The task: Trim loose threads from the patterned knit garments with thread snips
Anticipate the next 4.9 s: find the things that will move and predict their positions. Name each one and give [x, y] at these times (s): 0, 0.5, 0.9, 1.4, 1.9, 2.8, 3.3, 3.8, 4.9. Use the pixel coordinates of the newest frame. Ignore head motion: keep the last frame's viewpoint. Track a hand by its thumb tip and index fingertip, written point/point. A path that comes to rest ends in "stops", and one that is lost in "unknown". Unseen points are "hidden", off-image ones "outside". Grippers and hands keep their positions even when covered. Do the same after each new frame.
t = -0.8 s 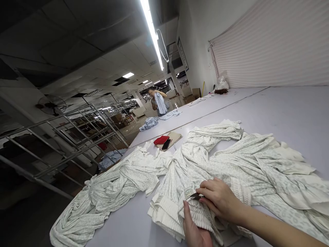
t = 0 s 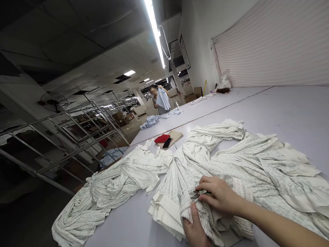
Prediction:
green-handled thread snips: [202, 193] [197, 192] [198, 192] [210, 193] [220, 210] stops
left hand: [191, 202]/[190, 201] [188, 204]/[184, 199] [189, 202]/[185, 198] [181, 218]/[187, 208] [195, 219]/[195, 212] [201, 218]/[204, 212] [199, 219]/[203, 210] [202, 218]/[207, 214] [193, 218]/[190, 211]
right hand: [200, 196]/[194, 192] [198, 195]/[193, 192] [197, 191]/[195, 191] [215, 198]/[207, 197] [219, 216]/[210, 207] [216, 211]/[208, 206] [220, 213]/[213, 207] [220, 214]/[212, 212] [215, 221]/[206, 209]

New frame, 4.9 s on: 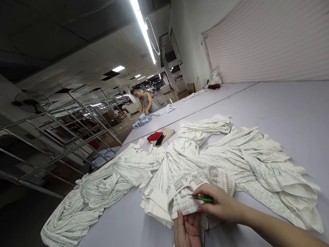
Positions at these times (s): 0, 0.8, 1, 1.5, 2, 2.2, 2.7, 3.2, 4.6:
green-handled thread snips: [204, 198] [181, 196] [194, 186] [173, 191] [181, 186] [180, 184] [180, 184] [182, 181] [181, 182]
white and green patterned knit pants: [189, 192] [199, 192] [210, 190] [218, 179] stops
white and green patterned knit pants: hidden [165, 197] [167, 200] [168, 201] [171, 193] [174, 191] [178, 187] stops
right hand: [199, 208]/[191, 199] [182, 202]/[178, 200] [192, 188]/[189, 186] [170, 195]/[169, 190] [174, 190]/[174, 189] [178, 190]/[174, 184] [182, 185]/[177, 184] [181, 183]/[176, 181] [180, 183]/[176, 181]

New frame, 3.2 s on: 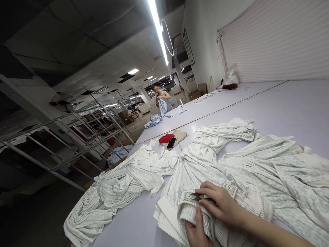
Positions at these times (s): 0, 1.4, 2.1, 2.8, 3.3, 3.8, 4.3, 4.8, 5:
green-handled thread snips: [202, 197] [201, 198] [207, 198] [203, 196] [203, 196] [204, 196] [202, 194] [212, 193] [219, 207]
white and green patterned knit pants: [196, 202] [198, 203] [200, 202] [200, 203] [201, 202] [202, 202] stops
left hand: [196, 204]/[191, 199] [188, 197]/[191, 191] [187, 199]/[185, 194] [200, 199]/[201, 201] [200, 200]/[201, 199] unknown
right hand: [200, 200]/[194, 195] [200, 199]/[194, 195] [205, 200]/[199, 198] [204, 197]/[198, 194] [204, 198]/[197, 195] [201, 200]/[195, 196] [204, 196]/[199, 196] [215, 198]/[208, 196] [219, 209]/[211, 207]

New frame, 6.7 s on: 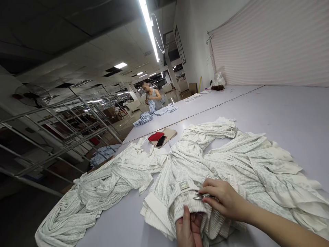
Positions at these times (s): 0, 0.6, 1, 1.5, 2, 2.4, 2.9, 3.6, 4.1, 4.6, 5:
green-handled thread snips: [202, 196] [202, 200] [201, 196] [204, 200] [207, 195] [208, 205] [203, 201] [203, 203] [204, 197] [205, 205] [197, 195]
left hand: [188, 201]/[187, 200] [188, 202]/[190, 203] [189, 201]/[189, 201] [190, 200]/[193, 202] [190, 200]/[191, 202] [189, 202]/[192, 203] [187, 200]/[188, 201] [188, 200]/[190, 204] [190, 200]/[191, 203] [183, 207]/[184, 205] [182, 206]/[185, 205]
right hand: [202, 198]/[198, 197] [202, 200]/[197, 197] [203, 199]/[198, 198] [205, 203]/[198, 200] [204, 200]/[199, 196] [203, 210]/[206, 213] [205, 203]/[199, 199] [203, 202]/[198, 199] [200, 205]/[194, 194] [202, 224]/[198, 209] [197, 198]/[194, 197]

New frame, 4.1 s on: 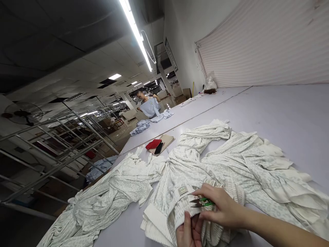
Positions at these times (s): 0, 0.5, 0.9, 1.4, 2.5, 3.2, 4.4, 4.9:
green-handled thread snips: [203, 202] [205, 211] [196, 201] [198, 205] [206, 201] [199, 197] [201, 186] [182, 205]
white and green patterned knit pants: [189, 199] [186, 199] [187, 199] [187, 200] [186, 202] [187, 202] [214, 194] [215, 189]
left hand: [189, 207]/[191, 210] [183, 215]/[184, 213] [182, 214]/[185, 213] [184, 211]/[187, 210] [178, 212]/[181, 202] [178, 212]/[182, 201] [174, 224]/[170, 230] [170, 228]/[170, 226]
right hand: [199, 211]/[193, 200] [203, 230]/[198, 215] [196, 204]/[193, 203] [198, 208]/[193, 204] [200, 205]/[195, 200] [193, 201]/[190, 200] [196, 189]/[195, 187] [180, 209]/[179, 206]

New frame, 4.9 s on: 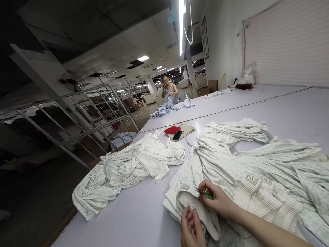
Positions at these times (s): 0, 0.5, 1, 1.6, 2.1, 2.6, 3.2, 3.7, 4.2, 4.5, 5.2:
green-handled thread snips: [205, 193] [211, 191] [206, 193] [207, 194] [216, 185] [210, 194] [214, 194] [216, 194] [219, 191] [215, 190] [219, 202]
white and green patterned knit pants: [195, 196] [198, 195] [200, 193] [201, 192] [202, 192] [203, 191] [203, 191] [203, 190] [203, 189] [203, 190] [206, 190]
left hand: [190, 210]/[187, 207] [196, 196]/[193, 193] [197, 198]/[195, 197] [200, 196]/[198, 197] [206, 197]/[200, 193] [209, 202]/[202, 194] [212, 201]/[205, 194] [212, 201]/[203, 195] [214, 202]/[206, 193] [213, 209]/[203, 202] [220, 212]/[207, 203]
right hand: [202, 197]/[201, 194] [209, 196]/[206, 191] [206, 194]/[202, 192] [208, 191]/[203, 191] [209, 183]/[210, 189] [211, 196]/[205, 192] [213, 197]/[207, 194] [213, 198]/[207, 192] [213, 190]/[209, 191] [216, 194]/[209, 189] [214, 204]/[206, 196]

